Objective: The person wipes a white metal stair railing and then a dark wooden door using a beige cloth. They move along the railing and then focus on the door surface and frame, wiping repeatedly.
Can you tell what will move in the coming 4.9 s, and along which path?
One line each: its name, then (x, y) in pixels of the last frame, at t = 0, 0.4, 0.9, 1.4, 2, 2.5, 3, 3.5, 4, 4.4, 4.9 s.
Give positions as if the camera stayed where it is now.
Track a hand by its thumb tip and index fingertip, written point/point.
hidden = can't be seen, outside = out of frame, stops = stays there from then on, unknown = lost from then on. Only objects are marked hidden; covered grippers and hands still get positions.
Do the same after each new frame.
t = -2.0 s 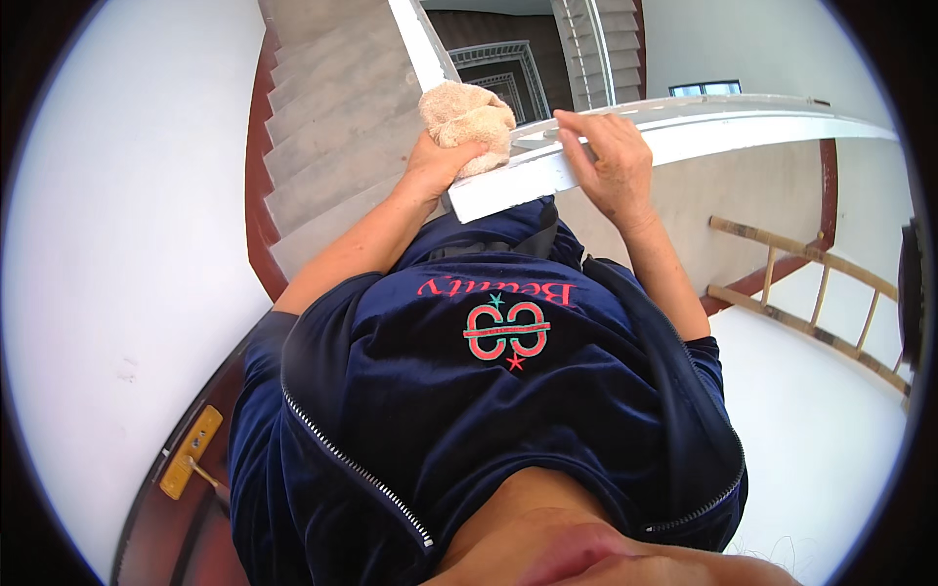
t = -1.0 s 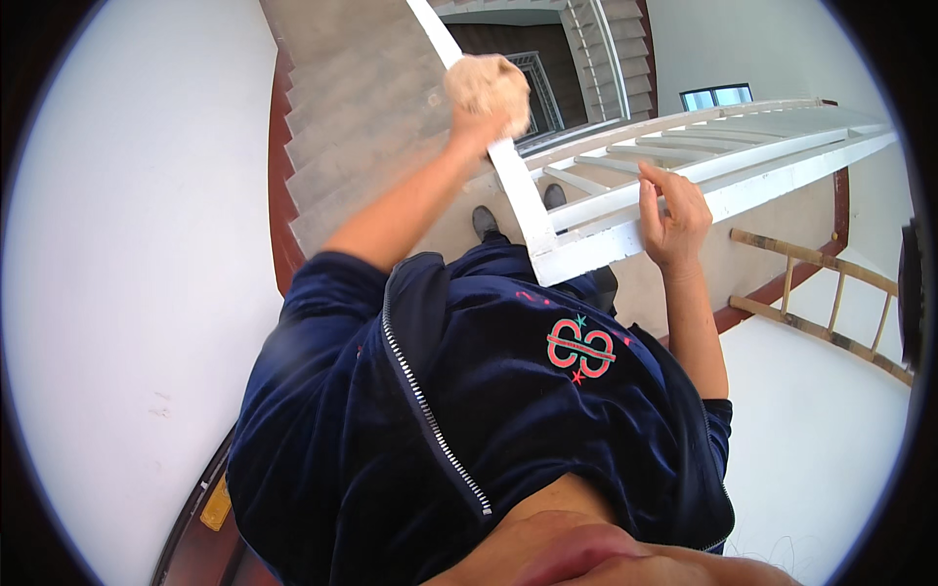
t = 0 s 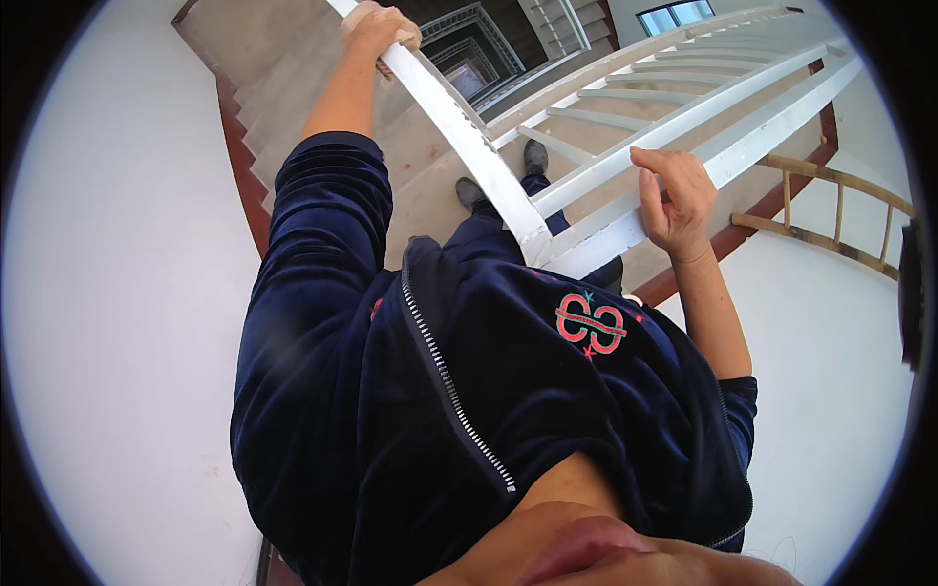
beige cloth: (387, 32) (423, 54) (473, 104) (517, 150) (476, 107) (384, 98) (486, 137) (432, 75) (462, 109) (489, 173) (430, 153)
left hand: (398, 25)/(390, 20) (441, 56)/(408, 37) (499, 127)/(458, 89) (537, 189)/(521, 142) (481, 114)/(462, 98) (393, 85)/(387, 83) (528, 166)/(533, 141) (476, 70)/(466, 54) (516, 121)/(502, 103) (509, 176)/(509, 162) (511, 185)/(461, 152)
right hand: (647, 167)/(638, 156) (646, 158)/(637, 148) (649, 151)/(636, 140) (648, 136)/(637, 127) (652, 131)/(638, 122) (657, 132)/(642, 121) (660, 133)/(643, 123) (663, 144)/(645, 136) (659, 142)/(640, 134) (641, 134)/(628, 126) (549, 140)/(508, 96)

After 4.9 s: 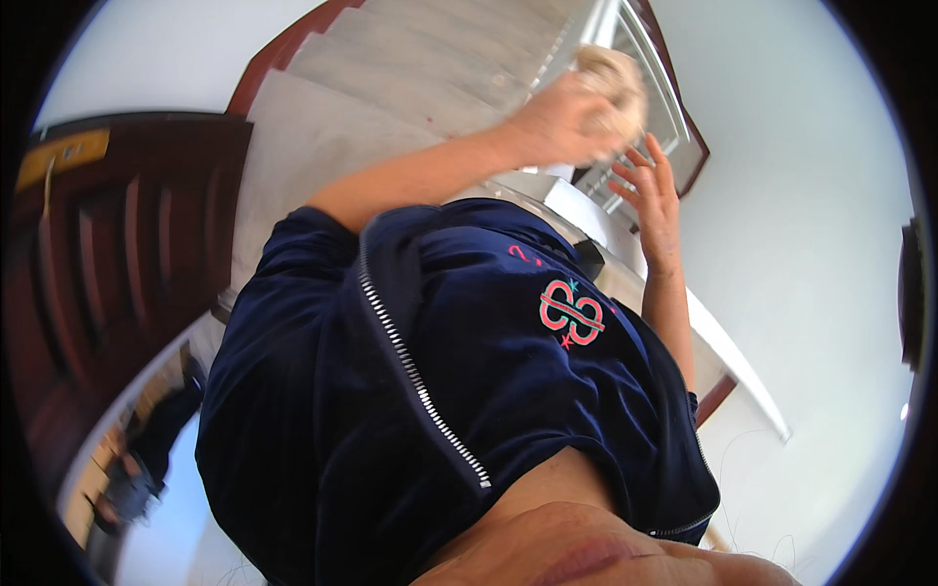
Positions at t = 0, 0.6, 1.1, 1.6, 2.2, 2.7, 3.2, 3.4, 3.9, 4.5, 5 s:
beige cloth: (610, 94) (551, 135) (567, 98) (540, 126) (660, 221) (635, 175) (700, 251) (650, 200) (597, 162) (712, 273) (709, 280)
left hand: (611, 152)/(607, 116) (602, 183)/(595, 181) (607, 179)/(600, 174) (627, 186)/(634, 155) (588, 144)/(585, 141) (567, 115)/(564, 109) (539, 96)/(535, 89) (539, 93)/(535, 88) (540, 92)/(537, 88) (588, 131)/(597, 117) (639, 263)/(674, 225)
right hand: (641, 170)/(641, 141) (594, 155)/(585, 131) (590, 106)/(583, 98) (619, 129)/(600, 115) (672, 235)/(665, 230) (650, 212)/(646, 194) (682, 251)/(706, 233) (617, 205)/(632, 182) (578, 167)/(594, 144) (715, 272)/(727, 263) (717, 273)/(718, 274)

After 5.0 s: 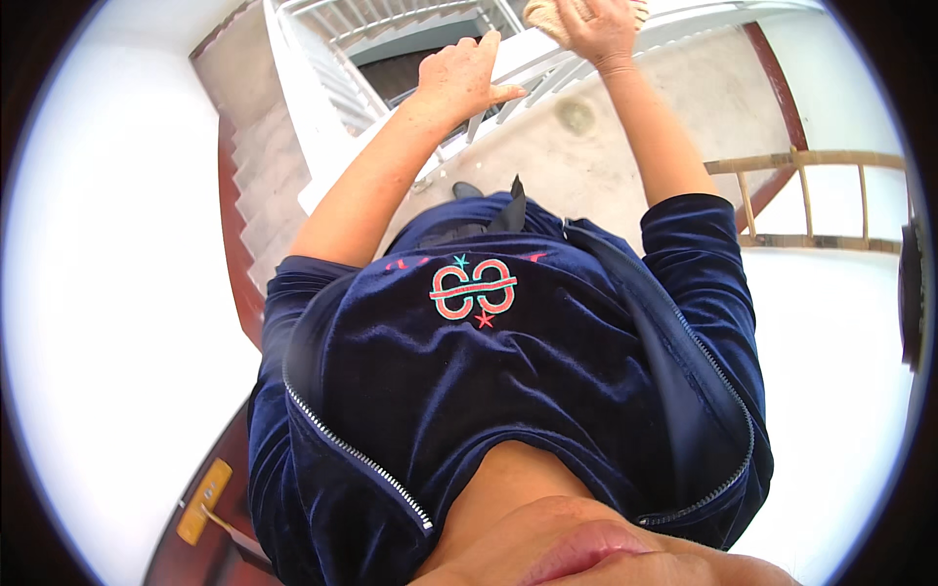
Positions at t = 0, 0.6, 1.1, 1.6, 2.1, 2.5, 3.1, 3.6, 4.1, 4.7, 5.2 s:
beige cloth: (572, 15) (574, 1) outside outside outside outside (619, 1) (626, 2) outside outside outside
left hand: (520, 95)/(490, 40) (560, 64)/(532, 40) (584, 52)/(564, 26) (590, 47)/outside (577, 51)/(597, 7) (585, 50)/(596, 5) (602, 50)/outside (606, 46)/outside (626, 25)/outside outside (608, 37)/(613, 3)
right hand: (563, 2)/(568, 2) (561, 11)/outside (645, 0)/outside (643, 1)/outside outside (616, 1)/outside (602, 15)/outside (606, 17)/(596, 3) (604, 16)/outside (629, 0)/outside outside

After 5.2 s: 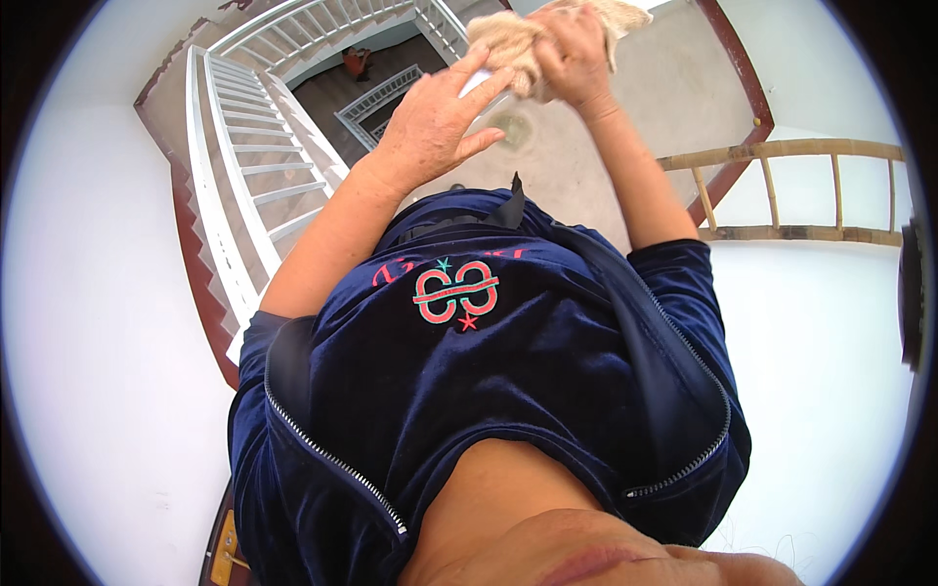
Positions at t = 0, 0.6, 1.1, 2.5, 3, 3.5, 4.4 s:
beige cloth: (542, 40) (525, 46) (578, 24) (540, 40) (424, 102) (455, 108) (365, 195)
left hand: (498, 120)/(502, 72) (480, 125)/(461, 66) (478, 119)/(460, 81) (504, 111)/(472, 49) (515, 112)/(467, 46) (486, 149)/(453, 88) (384, 229)/(346, 186)
right hand: (533, 39)/(522, 23) (503, 50)/(519, 27) (556, 11)/outside (521, 36)/(524, 26) (462, 133)/(444, 84) (482, 125)/(448, 64) (371, 228)/(318, 173)

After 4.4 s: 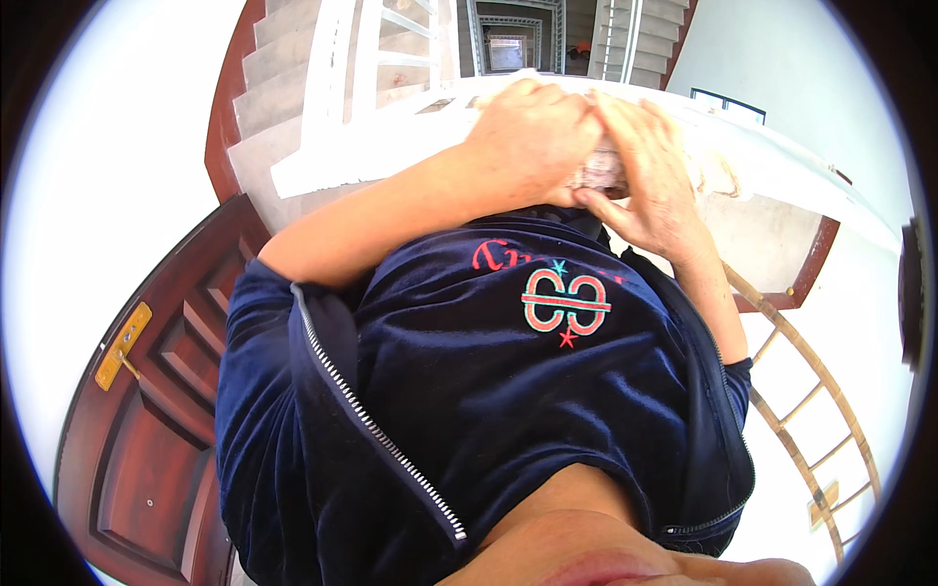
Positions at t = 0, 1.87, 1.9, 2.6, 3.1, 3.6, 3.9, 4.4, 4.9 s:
beige cloth: (604, 152) (375, 153) (374, 155) (399, 173) (419, 161) (587, 135) (623, 128) (526, 136) (425, 147)
left hand: (577, 183)/(587, 122) (377, 181)/(368, 119) (369, 178)/(361, 122) (370, 198)/(352, 185) (411, 173)/(388, 119) (572, 150)/(558, 98) (607, 148)/(592, 96) (495, 150)/(489, 96) (404, 155)/(390, 85)
right hand: (584, 183)/(595, 98) (382, 201)/(336, 144) (385, 207)/(335, 155) (439, 178)/(406, 145) (430, 171)/(393, 121) (613, 150)/(593, 93) (639, 149)/(630, 85) (534, 145)/(518, 88) (458, 158)/(424, 94)

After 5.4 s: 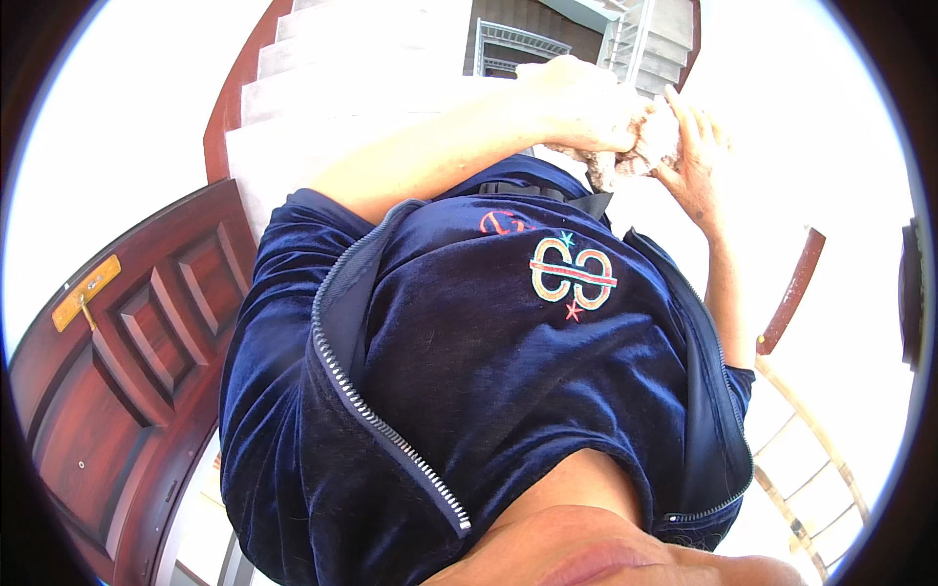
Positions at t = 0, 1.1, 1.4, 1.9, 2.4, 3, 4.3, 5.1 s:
beige cloth: (639, 138) (554, 136) (578, 65) (572, 84) (564, 86) (557, 61) (453, 51) (400, 159)
left hand: (618, 139)/(606, 111) (542, 148)/(530, 138) (539, 31)/(536, 4) (540, 74)/(535, 76) (551, 67)/(542, 85) (541, 56)/(545, 52) (435, 60)/(416, 47) (389, 240)/(361, 218)
right hand: (648, 153)/(665, 92) (578, 146)/(552, 107) (601, 28)/outside (581, 91)/(561, 69) (572, 94)/(569, 87) (575, 56)/(560, 45) (452, 39)/(385, 52) (358, 42)/(329, 74)

